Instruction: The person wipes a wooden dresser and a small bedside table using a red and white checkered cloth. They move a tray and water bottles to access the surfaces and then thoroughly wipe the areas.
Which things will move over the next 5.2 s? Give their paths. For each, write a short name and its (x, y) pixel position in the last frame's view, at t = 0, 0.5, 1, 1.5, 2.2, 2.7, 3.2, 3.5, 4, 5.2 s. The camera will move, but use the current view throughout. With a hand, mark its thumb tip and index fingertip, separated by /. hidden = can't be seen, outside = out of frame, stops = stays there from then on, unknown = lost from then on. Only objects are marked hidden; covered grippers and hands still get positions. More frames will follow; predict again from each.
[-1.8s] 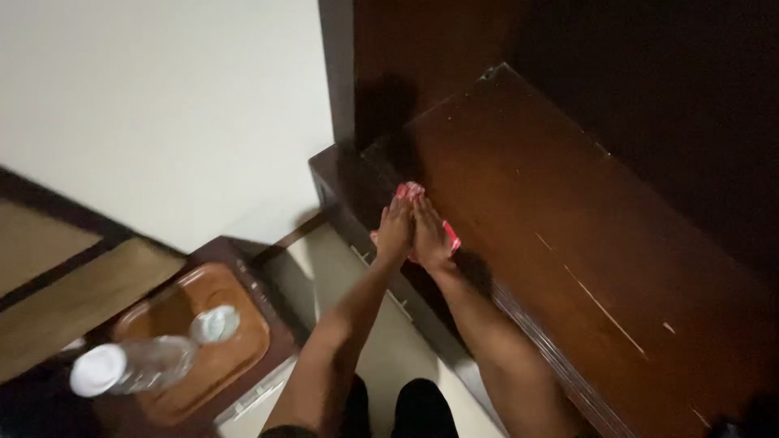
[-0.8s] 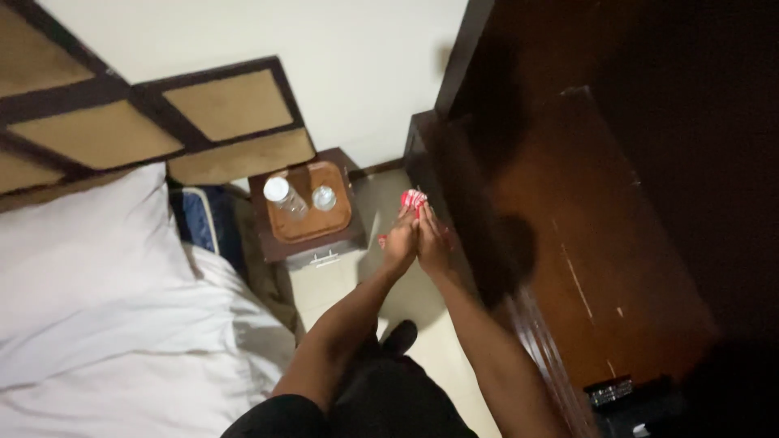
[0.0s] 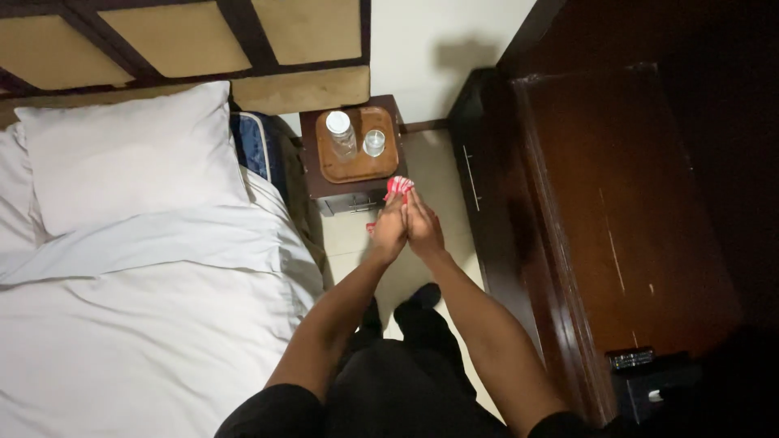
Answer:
red and white checkered cloth: (397, 198) (423, 211) (488, 247) (525, 253) (537, 260) (598, 303) stops
glass pitcher with white lid: (342, 135) (342, 135) (342, 135) (342, 135) (342, 135) (342, 135) (342, 135) (342, 135) (342, 135) (314, 161)
left hand: (405, 205)/(404, 193) (442, 226)/(445, 213) (510, 276)/(520, 262) (561, 277)/(570, 255) (604, 245)/(612, 225) (580, 235)/(580, 209) (465, 220)/(456, 196) (394, 226)/(382, 203) (348, 219)/(332, 200) (323, 169)/(318, 149)
right hand: (404, 206)/(408, 189) (441, 228)/(451, 211) (508, 284)/(535, 265) (568, 279)/(595, 262) (608, 248)/(634, 238) (579, 235)/(601, 219) (465, 222)/(474, 197) (394, 229)/(400, 198) (355, 230)/(358, 198) (323, 181)/(326, 153)

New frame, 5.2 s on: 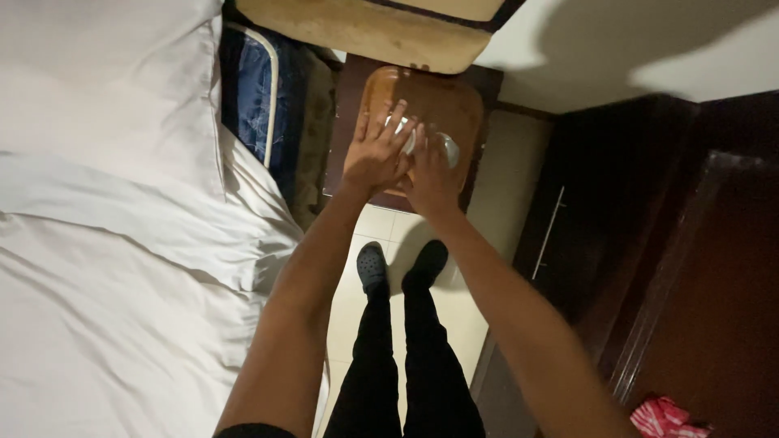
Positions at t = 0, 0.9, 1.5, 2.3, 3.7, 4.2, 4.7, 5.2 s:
glass pitcher with white lid: (397, 134) (409, 135) (427, 140) (542, 298) (701, 380) (689, 436) stops
left hand: (405, 154)/(411, 118) (414, 151)/(423, 117) (426, 158)/(441, 125) (518, 310)/(556, 288) (658, 370)/(720, 367) (665, 368)/(722, 368) (542, 324)/(576, 307) (396, 317)/(406, 279)
right hand: (397, 170)/(420, 129) (411, 169)/(425, 114) (413, 170)/(449, 125) (515, 309)/(571, 296) (656, 367)/(736, 392) (653, 369)/(740, 390) (529, 333)/(591, 322) (392, 330)/(410, 292)

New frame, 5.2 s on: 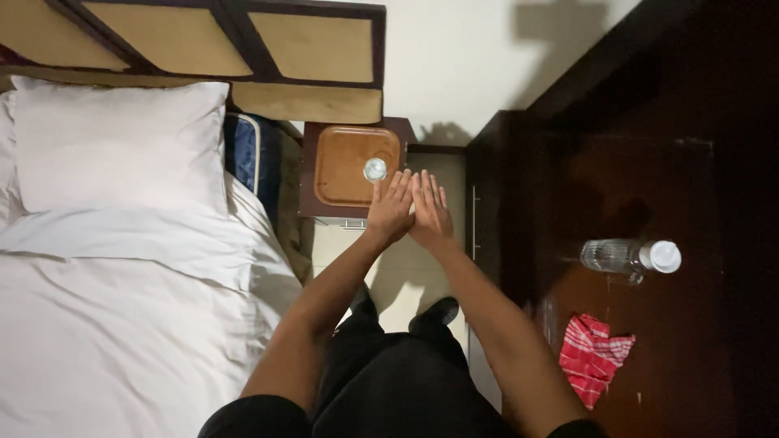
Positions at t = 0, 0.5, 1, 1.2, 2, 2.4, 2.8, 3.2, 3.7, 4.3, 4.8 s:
small clear drinking glass: (375, 170) (375, 170) (375, 170) (375, 170) (376, 136) (381, 140) (384, 139) (390, 142) (450, 145) (513, 166) (524, 178)
left hand: (411, 212)/(412, 178) (391, 209)/(383, 183) (389, 219)/(376, 185) (387, 204)/(373, 176) (377, 146)/(370, 129) (377, 151)/(377, 132) (382, 150)/(381, 133) (389, 152)/(388, 134) (445, 156)/(450, 134) (503, 174)/(515, 155) (512, 184)/(529, 168)
right hand: (411, 214)/(416, 174) (385, 211)/(391, 175) (390, 217)/(388, 180) (385, 205)/(384, 170) (373, 153)/(377, 123) (375, 157)/(380, 127) (382, 153)/(384, 131) (389, 157)/(391, 131) (445, 159)/(454, 135) (498, 179)/(519, 156) (513, 184)/(532, 170)

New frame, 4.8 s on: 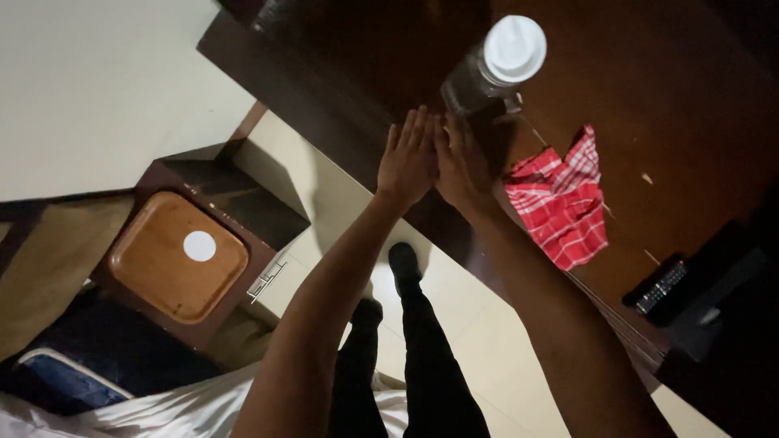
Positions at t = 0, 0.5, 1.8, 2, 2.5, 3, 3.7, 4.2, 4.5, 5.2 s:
small clear drinking glass: (441, 134) (453, 128) (463, 119) (462, 117) (462, 117) (462, 117) (462, 117) hidden hidden hidden
square wooden tray: (178, 257) (178, 257) (178, 257) (178, 257) (178, 257) (178, 257) (178, 257) (178, 257) (178, 257) (143, 347)
round white coaster: (200, 246) (200, 246) (200, 246) (200, 246) (200, 246) (200, 246) (200, 246) (200, 246) (200, 246) (162, 328)
left hand: (434, 154)/(433, 113) (443, 153)/(446, 108) (458, 143)/(448, 101) (453, 150)/(440, 106) (397, 176)/(371, 131) (313, 303)/(270, 271) (195, 421)/(144, 419) (198, 356)/(167, 349) (189, 331)/(159, 325) (185, 322)/(157, 316)
right hand: (435, 154)/(440, 115) (445, 154)/(453, 111) (452, 145)/(455, 98) (450, 151)/(452, 98) (388, 176)/(378, 128) (293, 313)/(270, 267) (191, 431)/(136, 415) (203, 364)/(160, 349) (189, 335)/(156, 326) (182, 324)/(158, 314)

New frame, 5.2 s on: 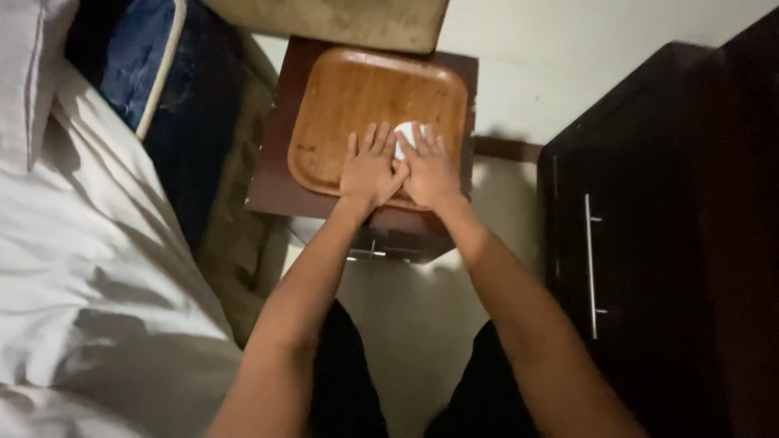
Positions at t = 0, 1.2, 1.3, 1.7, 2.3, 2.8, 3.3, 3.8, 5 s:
square wooden tray: (379, 127) (378, 145) (381, 149) (375, 152) (358, 149) (365, 150) (369, 153) (412, 133) outside
round white coaster: (409, 140) (408, 161) (409, 165) (403, 169) (389, 170) (397, 169) (404, 177) (451, 165) outside
left hand: (406, 163)/(392, 130) (407, 184)/(388, 152) (407, 185)/(389, 154) (400, 196)/(383, 159) (388, 248)/(370, 181) (368, 230)/(377, 180) (368, 218)/(386, 181) (412, 196)/(427, 167) (698, 234)/(743, 214)
right hand: (396, 161)/(399, 129) (400, 182)/(397, 157) (402, 183)/(398, 158) (400, 197)/(393, 158) (384, 250)/(379, 184) (402, 232)/(386, 181) (417, 228)/(394, 185) (443, 207)/(435, 170) (749, 267)/outside

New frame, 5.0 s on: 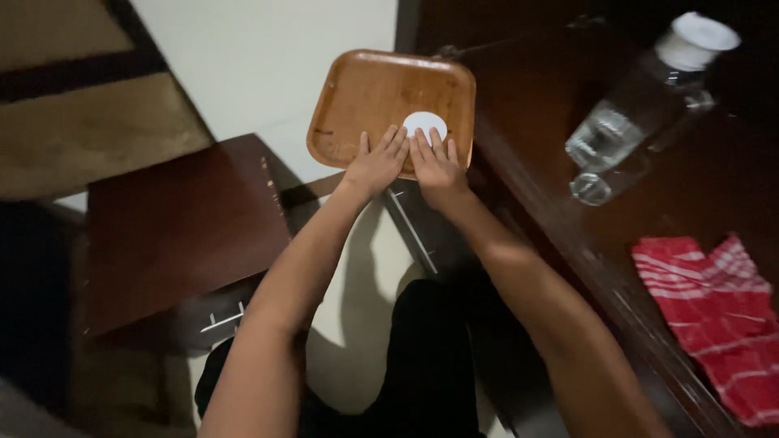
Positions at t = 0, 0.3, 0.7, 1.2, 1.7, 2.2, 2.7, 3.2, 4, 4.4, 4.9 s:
red and white checkered cloth: (716, 316) (716, 316) (716, 316) (716, 316) (716, 316) (716, 316) (716, 316) (716, 316) (722, 305) (730, 317) (711, 300)
square wooden tray: (393, 114) (453, 125) (493, 122) (503, 109) (506, 130) (486, 148) stops
round white coaster: (425, 129) (487, 140) (524, 140) (535, 125) (519, 162) stops
left hand: (393, 162)/(407, 138) (442, 167)/(459, 148) (471, 158)/(489, 143) (464, 136)/(467, 129) (481, 190)/(495, 166) (503, 190)/(511, 155) (563, 189)/(569, 144) (690, 310)/(714, 268) (713, 308)/(740, 273) (719, 317)/(739, 285) (710, 299)/(723, 271)
right hand: (422, 164)/(415, 136) (473, 178)/(468, 146) (502, 177)/(498, 144) (503, 169)/(505, 145) (501, 190)/(509, 167) (511, 188)/(522, 160) (594, 179)/(597, 157) (706, 297)/(726, 269) (720, 318)/(743, 288) (729, 328)/(751, 296) (714, 307)/(739, 280)

